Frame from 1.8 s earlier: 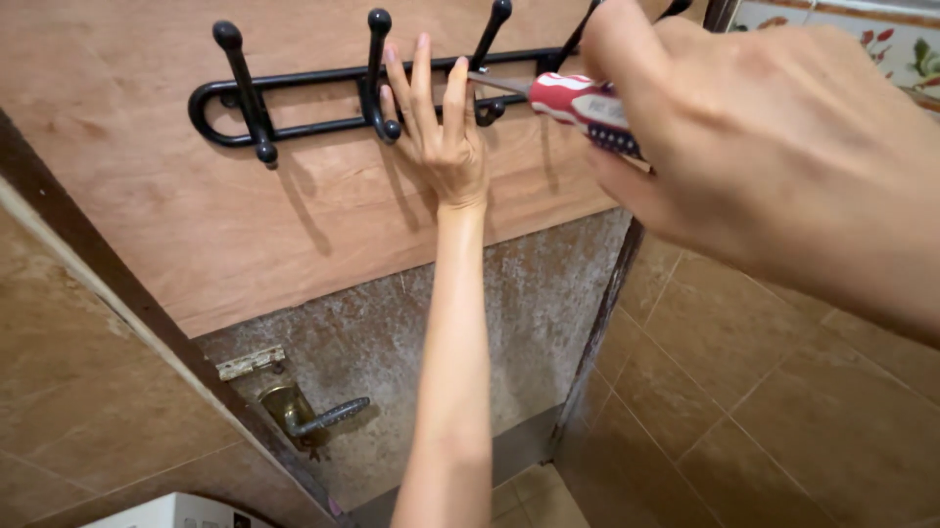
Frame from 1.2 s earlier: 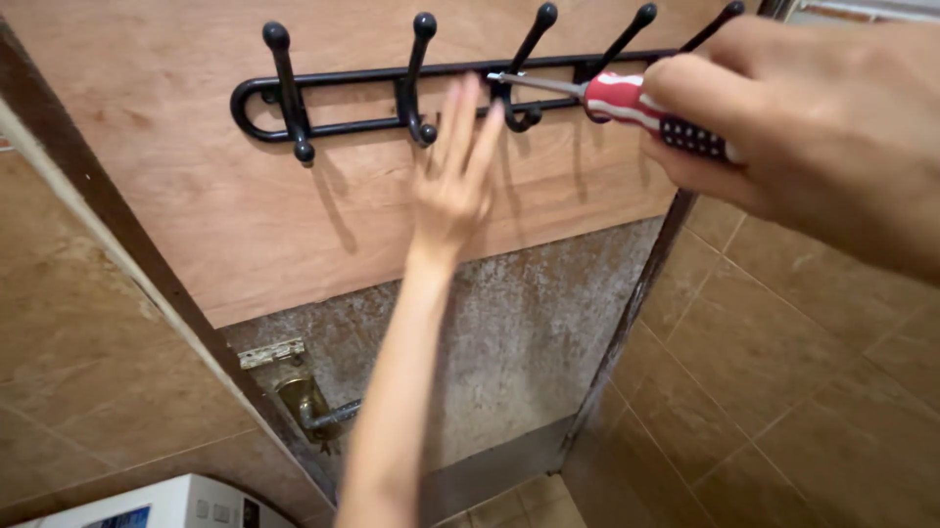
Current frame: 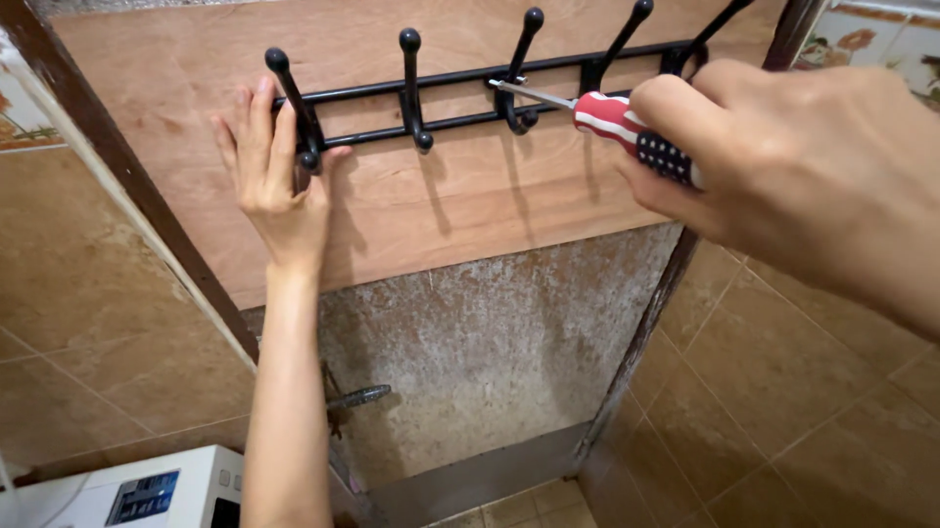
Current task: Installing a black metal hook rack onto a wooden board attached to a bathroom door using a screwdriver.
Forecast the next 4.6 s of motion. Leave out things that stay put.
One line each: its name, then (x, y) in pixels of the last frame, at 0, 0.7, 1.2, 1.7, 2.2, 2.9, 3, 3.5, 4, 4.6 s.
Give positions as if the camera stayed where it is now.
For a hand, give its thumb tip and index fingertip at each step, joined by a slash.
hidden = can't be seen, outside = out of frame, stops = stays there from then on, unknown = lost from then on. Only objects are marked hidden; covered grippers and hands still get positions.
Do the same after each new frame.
stars-and-stripes screwdriver: (613, 119) (603, 137) (599, 131) (621, 151) (623, 146) (639, 144) (635, 142) (615, 150) (626, 154) (630, 163)
left hand: (348, 148)/(294, 97) (342, 143)/(286, 98) (344, 148)/(249, 97) (360, 174)/(229, 119) (331, 178)/(152, 140) (330, 188)/(179, 148) (333, 188)/(179, 148) (491, 194)/(491, 157) (508, 101)/(510, 101) (509, 96)/(507, 102)
right hand: (633, 168)/(672, 127) (628, 187)/(644, 148) (635, 187)/(652, 142) (640, 191)/(649, 151) (640, 187)/(645, 150) (654, 182)/(664, 135) (648, 181)/(662, 141) (645, 203)/(665, 162) (649, 201)/(668, 162) (641, 192)/(691, 162)

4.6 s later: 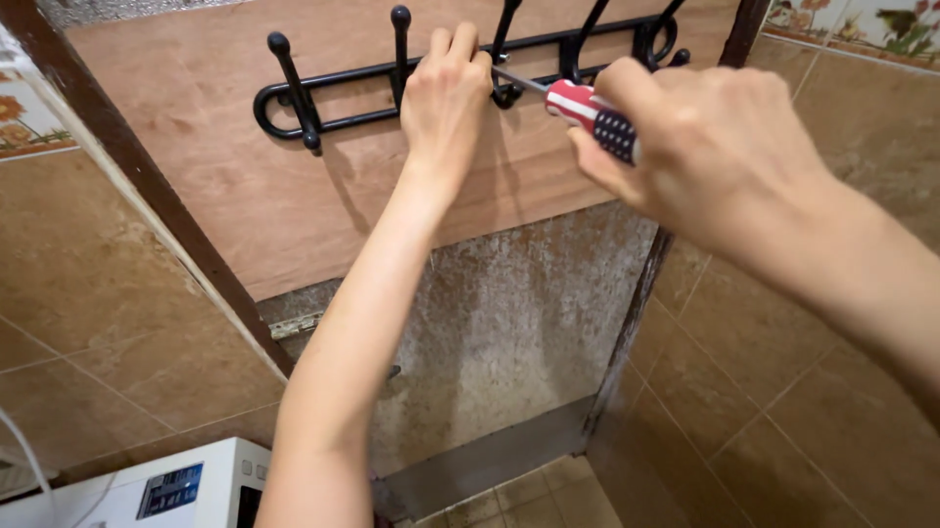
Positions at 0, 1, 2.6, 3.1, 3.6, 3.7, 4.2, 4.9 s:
stars-and-stripes screwdriver: (576, 106) (565, 90) (551, 102) (527, 123) (543, 69) (524, 84) (535, 85) (521, 87)
left hand: (475, 61)/(474, 67) (520, 73)/(547, 66) (498, 70)/(532, 64) (499, 91)/(524, 83) (512, 65)/(534, 57) (503, 69)/(529, 59) (502, 78)/(524, 74) (507, 80)/(529, 73)
right hand: (587, 132)/(629, 101) (596, 133)/(606, 54) (556, 138)/(596, 101) (563, 164)/(579, 134) (548, 108)/(561, 75) (594, 120)/(575, 77) (564, 123)/(574, 101) (540, 107)/(546, 91)

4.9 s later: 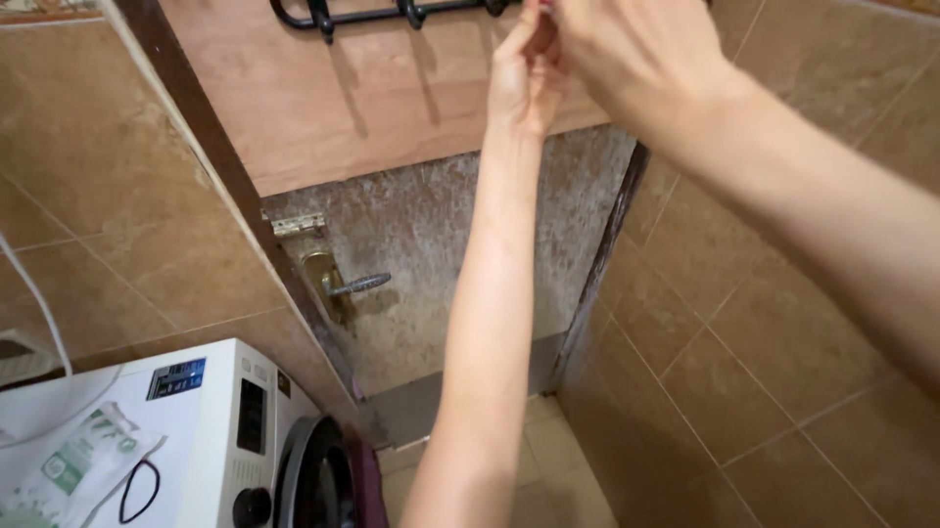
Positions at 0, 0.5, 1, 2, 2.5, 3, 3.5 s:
stars-and-stripes screwdriver: (548, 4) (571, 8) (602, 21) (582, 24) (562, 32) (571, 43) (567, 34)
left hand: (529, 4)/outside (535, 18)/(561, 13) (531, 25)/(563, 10) (452, 4)/(473, 25) (449, 2)/(467, 32) (460, 9)/(471, 42) (456, 9)/(471, 40)
right hand: (573, 14)/outside (547, 19)/(579, 8) (559, 15)/(583, 19) (612, 52)/(635, 31) (558, 45)/(602, 65) (584, 88)/(631, 28) (562, 46)/(612, 56)

